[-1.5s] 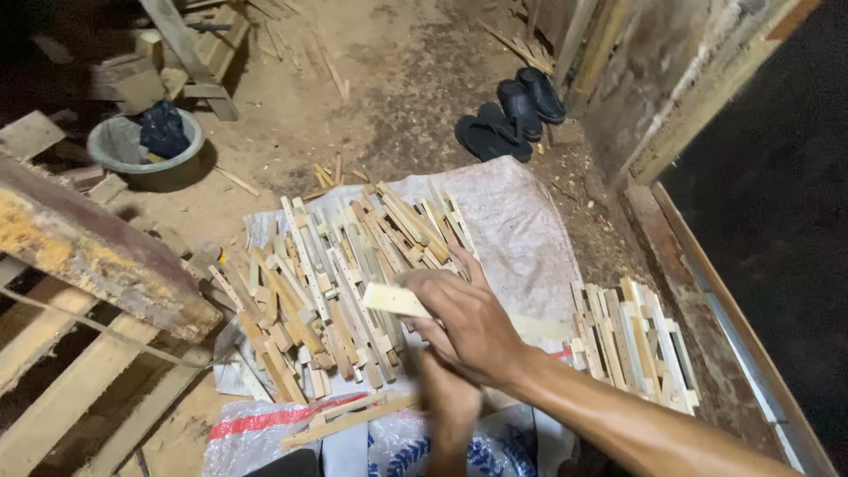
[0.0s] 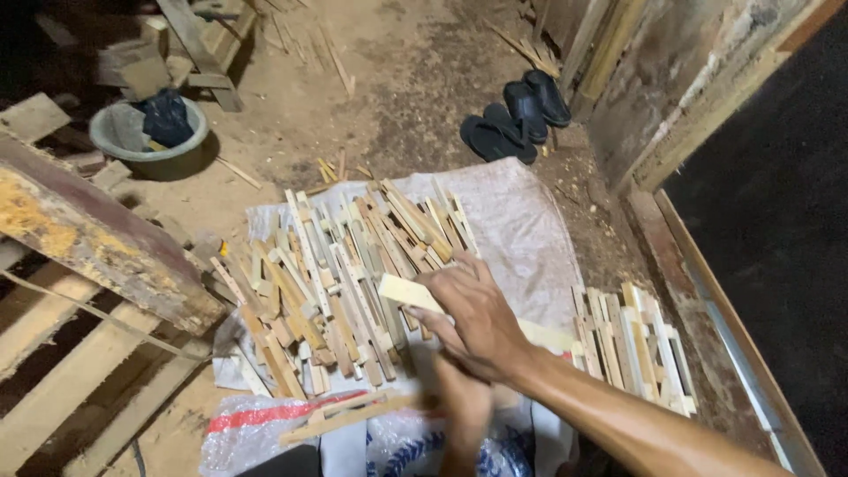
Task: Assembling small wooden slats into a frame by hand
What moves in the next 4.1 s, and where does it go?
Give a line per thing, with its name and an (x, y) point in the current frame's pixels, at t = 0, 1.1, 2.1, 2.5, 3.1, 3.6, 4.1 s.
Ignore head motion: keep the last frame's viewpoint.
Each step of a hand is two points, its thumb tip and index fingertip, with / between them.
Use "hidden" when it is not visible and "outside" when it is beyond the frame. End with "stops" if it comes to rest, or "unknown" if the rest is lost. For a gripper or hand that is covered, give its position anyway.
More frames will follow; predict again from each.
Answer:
pale cream wooden slat assembly: (477, 318) (473, 320) (516, 252) (539, 262) (567, 332) (616, 333) (642, 366)
square piece of sandpaper: hidden (425, 343) (437, 323) (452, 334) (528, 366) (578, 361) (601, 371)
left hand: (470, 341)/(478, 337) (464, 343)/(469, 337) (440, 331)/(428, 296) (456, 341)/(453, 311) (526, 334)/(540, 320) (582, 356)/(585, 339) (605, 368)/(609, 355)
right hand: (413, 313)/(415, 290) (410, 323)/(408, 299) (510, 216)/(492, 199) (552, 205)/(509, 194) (575, 280)/(563, 272) (615, 318)/(623, 297) (628, 334)/(644, 319)

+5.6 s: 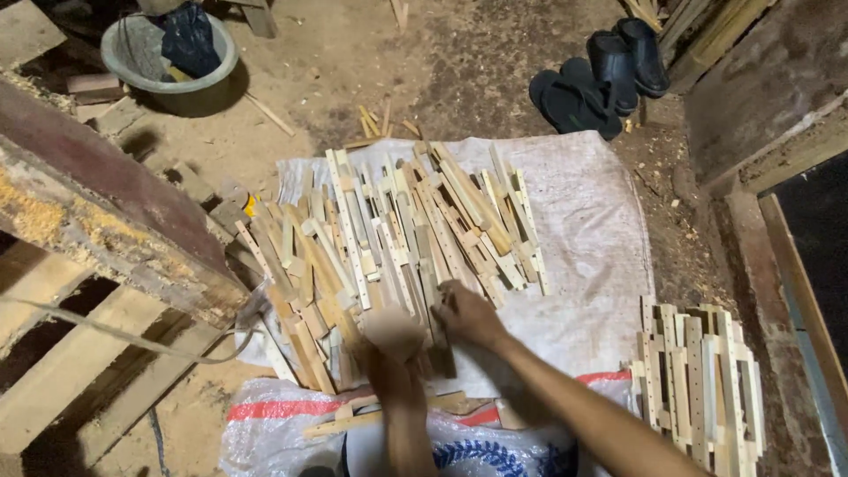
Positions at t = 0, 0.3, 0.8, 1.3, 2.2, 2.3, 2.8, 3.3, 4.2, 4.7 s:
greyish-tan wooden slat assembly with holes: (432, 298) (430, 297) (499, 274) (545, 313) (499, 347) (503, 303) (487, 320) (515, 306) (543, 271) (636, 287)
square piece of sandpaper: (394, 331) (394, 340) (416, 315) (482, 332) (484, 365) (485, 345) (477, 345) (495, 357) (530, 358) (517, 347)
left hand: (381, 335)/(390, 323) (382, 345)/(384, 332) (411, 316)/(400, 284) (478, 346)/(465, 292) (465, 351)/(481, 328) (465, 358)/(488, 323) (467, 354)/(479, 315) (493, 369)/(491, 337) (514, 364)/(546, 343) (492, 369)/(500, 336)
right hand: (435, 303)/(438, 291) (430, 312)/(440, 317) (491, 277)/(505, 284) (535, 392)/(577, 306) (520, 382)/(500, 327) (525, 338)/(526, 285) (506, 350)/(492, 300) (523, 335)/(528, 279) (553, 311)/(557, 252) (641, 285)/(628, 218)

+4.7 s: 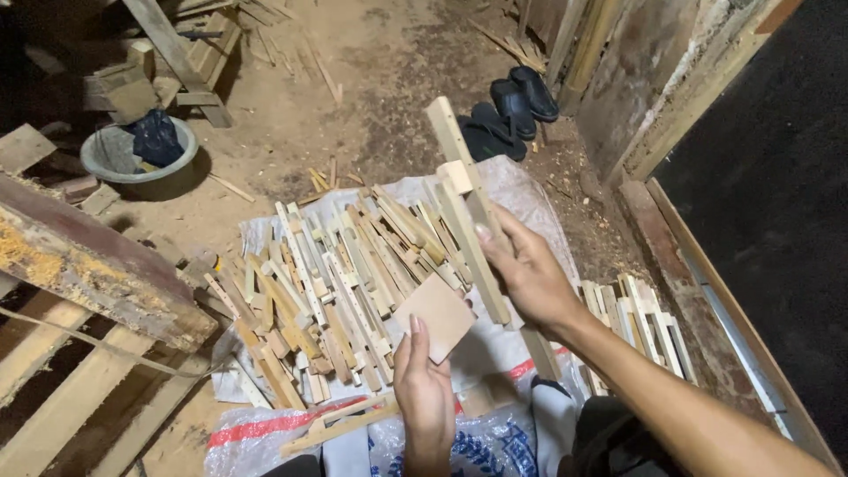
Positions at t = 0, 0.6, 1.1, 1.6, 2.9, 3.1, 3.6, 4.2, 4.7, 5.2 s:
greyish-tan wooden slat assembly with holes: (485, 238) (473, 255) (468, 253) (467, 257) (382, 270) (355, 311) (369, 294) (386, 266) (382, 268) (362, 308)
square piece of sandpaper: (435, 317) (441, 324) (441, 324) (439, 327) (388, 336) (355, 344) (362, 328) (420, 339) (396, 328) (399, 343)
left hand: (412, 335)/(424, 314) (418, 343)/(437, 325) (468, 337)/(469, 332) (476, 340)/(466, 321) (380, 331)/(396, 325) (332, 333)/(349, 291) (341, 340)/(355, 313) (405, 333)/(431, 314) (370, 337)/(392, 308) (377, 338)/(400, 309)
right hand: (481, 234)/(474, 193) (473, 251)/(461, 217) (462, 254)/(449, 218) (458, 258)/(446, 222) (427, 320)/(412, 276) (424, 344)/(396, 299) (427, 336)/(405, 284) (433, 319)/(421, 261) (431, 316)/(424, 263) (421, 346)/(428, 297)

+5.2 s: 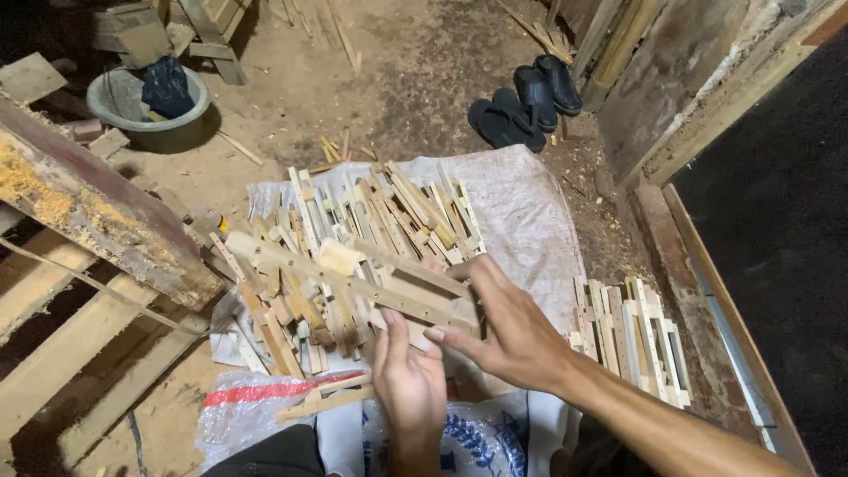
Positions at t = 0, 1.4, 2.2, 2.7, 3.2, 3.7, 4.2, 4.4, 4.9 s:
greyish-tan wooden slat assembly with holes: (378, 289) (413, 302) (399, 304) (407, 310) (388, 279) (393, 298) (437, 296) (457, 292) (478, 304)
square piece of sandpaper: (411, 327) (341, 313) (389, 309) (375, 302) (413, 320) (419, 304) (427, 308) (431, 309) (445, 303)
left hand: (390, 320)/(413, 292) (305, 323)/(319, 277) (353, 323)/(365, 273) (344, 325)/(337, 276) (396, 317)/(409, 271) (410, 319)/(420, 282) (431, 327)/(452, 311) (398, 318)/(423, 277) (410, 318)/(430, 300)
right hand: (437, 332)/(445, 283) (474, 312)/(488, 307) (465, 318)/(470, 319) (469, 325)/(484, 323) (450, 313)/(460, 309) (466, 288)/(475, 286) (444, 307)/(446, 299) (449, 286)/(478, 296) (471, 275)/(494, 301)

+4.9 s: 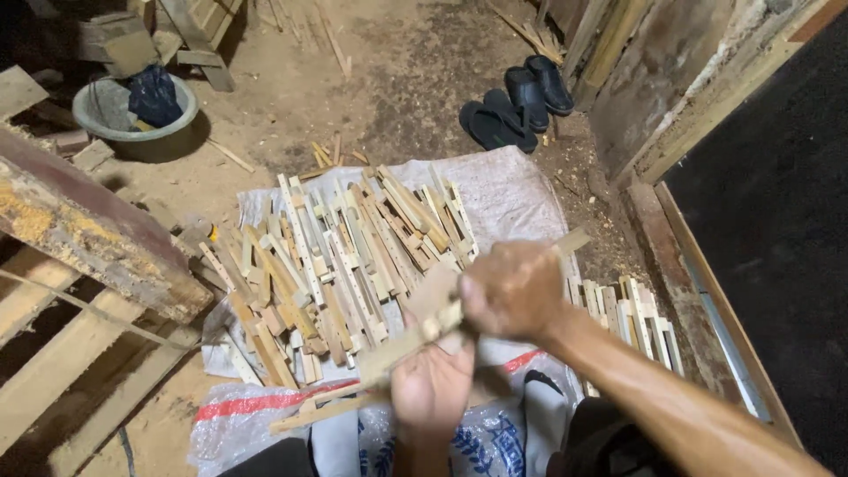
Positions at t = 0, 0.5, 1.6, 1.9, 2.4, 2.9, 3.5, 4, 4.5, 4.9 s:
greyish-tan wooden slat assembly with holes: (470, 305) (433, 369) (449, 322) (465, 297) (476, 277) (472, 291) (475, 309) (484, 314) (476, 313) (440, 277)
square piece of sandpaper: (439, 305) (477, 308) (435, 300) (416, 306) (409, 301) (391, 307) (394, 325) (390, 329) (400, 324) (431, 314)
left hand: (404, 321)/(423, 302) (449, 351)/(445, 316) (379, 326)/(445, 278) (342, 333)/(417, 276) (333, 336)/(407, 270) (340, 332)/(383, 271) (363, 328)/(394, 292) (356, 325)/(393, 298) (370, 325)/(402, 288) (428, 327)/(425, 307)
right hand: (463, 276)/(487, 302) (395, 388)/(424, 390) (438, 292)/(470, 318) (458, 266)/(490, 298) (480, 239)/(499, 278) (468, 254)/(492, 291) (479, 267)/(503, 301) (475, 273)/(507, 300) (469, 274)/(498, 300) (453, 260)/(471, 300)

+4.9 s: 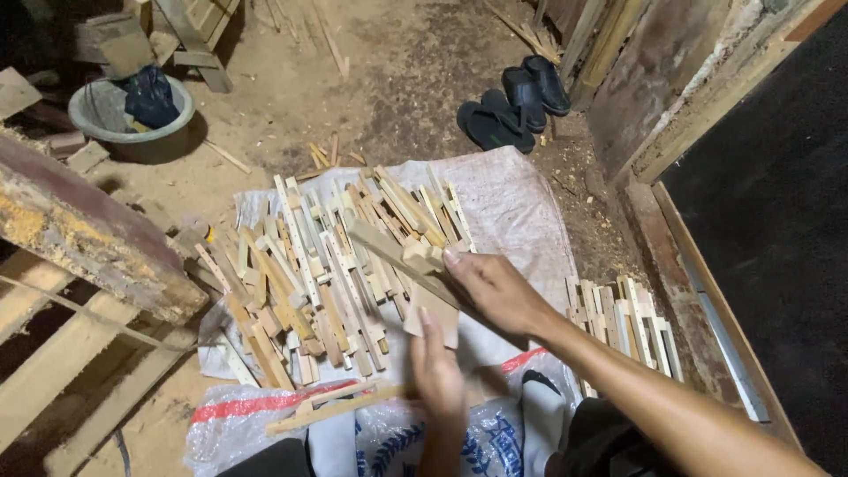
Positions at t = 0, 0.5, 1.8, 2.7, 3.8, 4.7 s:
greyish-tan wooden slat assembly with holes: (440, 278) (449, 251) (417, 302) (402, 302) (464, 226) (411, 330)
square piece of sandpaper: (432, 315) hidden (396, 327) (400, 335) (436, 310) (406, 315)
left hand: (429, 328)/(426, 308) (478, 361)/(473, 333) (406, 317)/(406, 313) (431, 322)/(415, 320) (443, 316)/(428, 297) (401, 315)/(400, 273)
right hand: (453, 262)/(471, 301) (485, 256)/(489, 290) (407, 308)/(412, 309) (409, 313)/(413, 311) (492, 227)/(487, 231) (432, 328)/(410, 303)

